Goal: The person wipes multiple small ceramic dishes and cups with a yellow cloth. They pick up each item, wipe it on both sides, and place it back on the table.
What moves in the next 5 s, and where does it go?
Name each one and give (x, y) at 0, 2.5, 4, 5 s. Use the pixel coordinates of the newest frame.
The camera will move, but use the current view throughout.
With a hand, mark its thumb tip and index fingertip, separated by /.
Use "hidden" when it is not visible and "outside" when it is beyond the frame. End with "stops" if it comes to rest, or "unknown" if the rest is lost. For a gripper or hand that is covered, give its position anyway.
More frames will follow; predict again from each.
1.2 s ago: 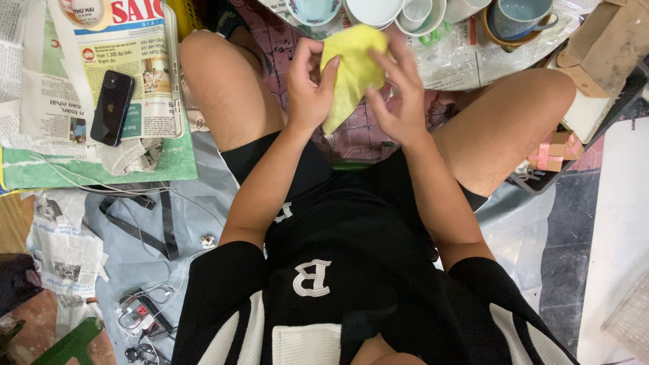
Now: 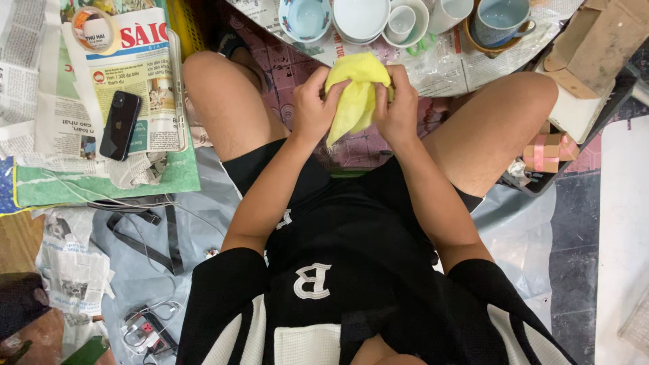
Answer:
yellow cloth: (355, 91) (335, 110) (397, 82) (332, 89)
light blue floral bowl: (304, 15) (304, 15) (337, 86) (327, 90)
left hand: (347, 80)/(338, 80) outside (303, 68)/(328, 73) (301, 64)/(331, 64)
right hand: (378, 80)/(381, 74) (371, 95)/(373, 87) (404, 72)/(418, 55) (340, 119)/(330, 92)

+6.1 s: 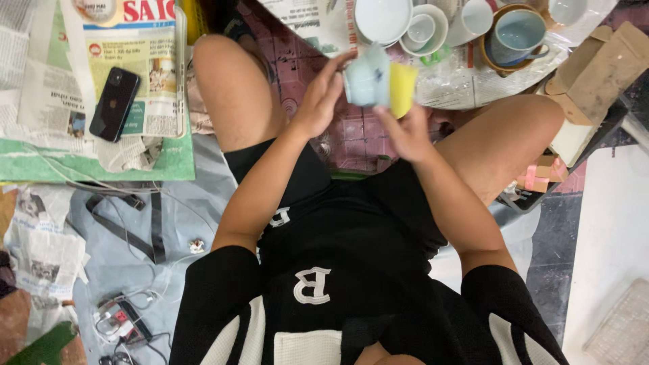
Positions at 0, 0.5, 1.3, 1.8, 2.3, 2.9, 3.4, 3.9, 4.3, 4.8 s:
yellow cloth: (402, 88) (393, 88) (362, 65) (377, 105) (408, 84) (368, 93) (379, 84) (363, 99) (369, 95) (373, 99)
light blue floral bowl: (365, 78) (365, 85) (339, 84) (355, 79) (375, 80) (350, 80) (302, 29) (312, 5) (317, 3) (310, 14)
left hand: (339, 77)/(353, 61) (370, 108)/(362, 60) (313, 64)/(343, 71) (358, 94)/(351, 57) (375, 114)/(373, 78) (325, 71)/(330, 110) (282, 29)/(274, 49) (295, 0)/(296, 22) outside/(284, 9) (386, 47)/outside
right hand: (375, 111)/(372, 103) (406, 99)/(375, 84) (346, 138)/(356, 76) (379, 138)/(361, 104) (392, 94)/(385, 77) (367, 120)/(367, 104) (385, 102)/(386, 81) (371, 110)/(371, 89) (377, 106)/(376, 84) (374, 103)/(378, 91)

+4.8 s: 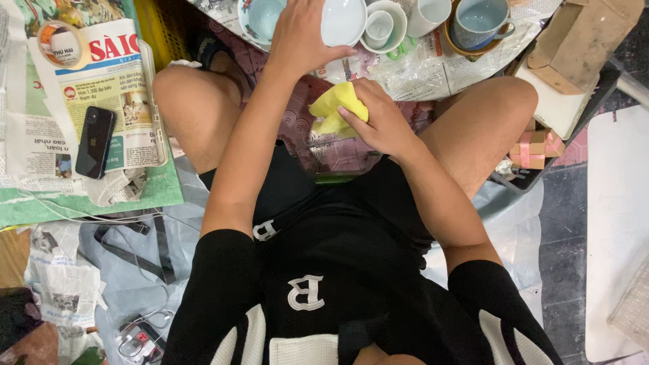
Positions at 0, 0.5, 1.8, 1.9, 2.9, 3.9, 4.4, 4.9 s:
yellow cloth: (339, 108) (355, 91) (304, 98) (299, 103) (307, 106) (317, 103) (312, 100) (312, 117)
small white dish: (342, 19) hidden (301, 102) (294, 106) (297, 99) (315, 85) (310, 96) (303, 93)
right hand: (340, 112)/(343, 99) (370, 86)/(368, 70) (320, 167)/(299, 124) (313, 174)/(295, 128) (312, 137)/(299, 123) (330, 108)/(320, 103) (327, 119)/(317, 114) (330, 128)/(320, 119)

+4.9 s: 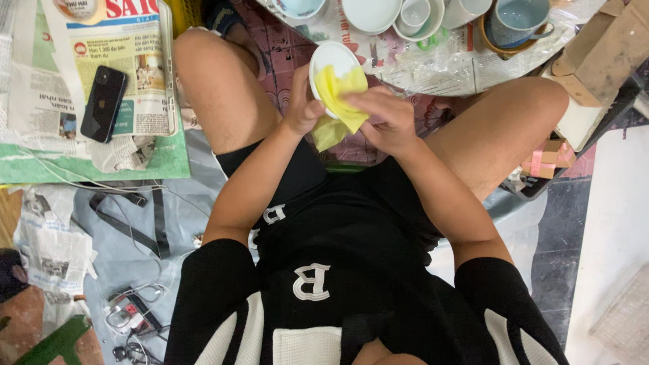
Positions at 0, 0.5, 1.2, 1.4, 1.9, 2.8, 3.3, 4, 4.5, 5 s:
yellow cloth: (340, 99) (335, 90) (334, 127) (337, 126) (333, 129) (345, 136) (344, 132) (340, 133) (346, 135) (343, 120)
small white dish: (334, 73) (333, 98) (329, 78) (339, 77) (350, 72) (360, 67) (356, 67) (356, 69) (357, 71) (360, 74)
left hand: (323, 106)/(348, 48) (320, 97)/(354, 79) (318, 95)/(351, 61) (327, 101)/(352, 57) (359, 110)/(348, 39) (344, 75)/(365, 48) (346, 83)/(352, 37) (345, 87)/(355, 40) (325, 70)/(359, 41) (351, 105)/(350, 39)
right hand: (356, 113)/(349, 102) (349, 103)/(335, 79) (352, 102)/(353, 100) (356, 100)/(357, 96) (354, 105)/(356, 97) (355, 97)/(363, 89) (356, 97)/(362, 88) (356, 102)/(363, 94) (357, 101)/(364, 93) (346, 107)/(345, 72)

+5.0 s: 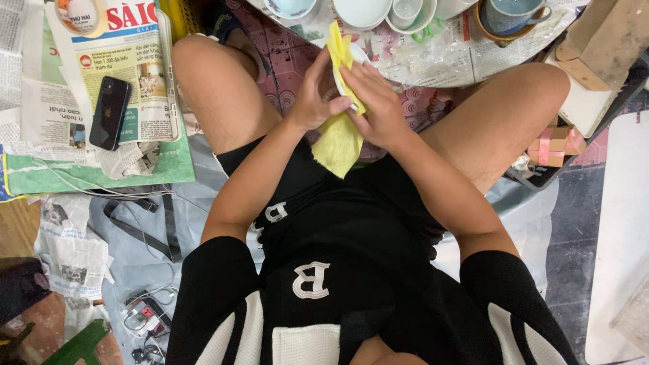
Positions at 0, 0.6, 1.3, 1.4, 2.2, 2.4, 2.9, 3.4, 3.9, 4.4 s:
yellow cloth: (341, 117) (351, 104) (388, 89) (388, 90) (351, 123) (355, 123) (363, 129) (372, 94) (345, 149) (357, 69)
small white dish: (353, 69) (354, 64) (330, 28) (319, 17) (291, 1) (293, 2) (285, 7) stops
small white dish: (361, 8) (361, 8) (361, 8) (361, 8) (361, 8) (361, 8) (371, 7) (365, 13) (319, 75) (341, 90)
left hand: (348, 101)/(346, 35) (331, 67)/(348, 42) (305, 43)/(314, 44) (294, 32)/(299, 34) (278, 7)/(276, 24) (289, 5)/(281, 25) (375, 36)/outside (364, 60)/outside (304, 99)/(323, 35) (334, 81)/(347, 46)
right hand: (344, 103)/(341, 68) (354, 85)/(353, 76) (428, 49)/(428, 52) (424, 51)/(425, 52) (357, 94)/(359, 84) (362, 92)/(364, 83) (371, 92)/(380, 90) (399, 65)/(394, 54) (355, 94)/(349, 86) (357, 78)/(361, 48)

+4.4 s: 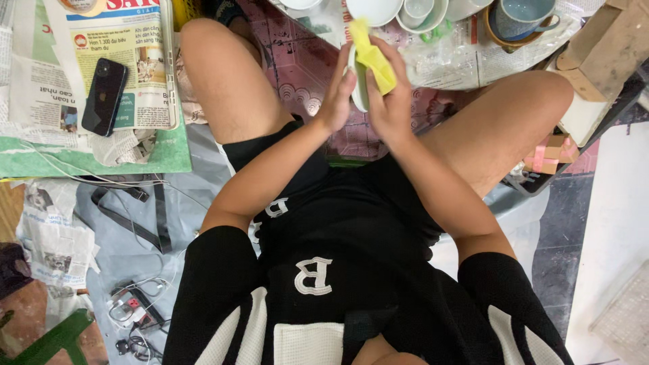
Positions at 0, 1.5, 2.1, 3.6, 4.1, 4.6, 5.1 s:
yellow cloth: (373, 61) (364, 71) (344, 70) (343, 58) (344, 63) (342, 68) (353, 67)
small white dish: (358, 81) (341, 96) (313, 63) (320, 79) (329, 83) (328, 74) (348, 65)
left hand: (349, 71)/(362, 38) (344, 68)/(370, 55) (294, 51)/(342, 44) (300, 47)/(354, 40) (297, 69)/(352, 52) (322, 97)/(341, 31) (311, 57)/(361, 44)
right hand: (372, 70)/(379, 39) (358, 74)/(364, 58) (347, 103)/(340, 91) (353, 90)/(337, 73) (353, 93)/(339, 84) (344, 98)/(336, 80) (355, 88)/(350, 73)

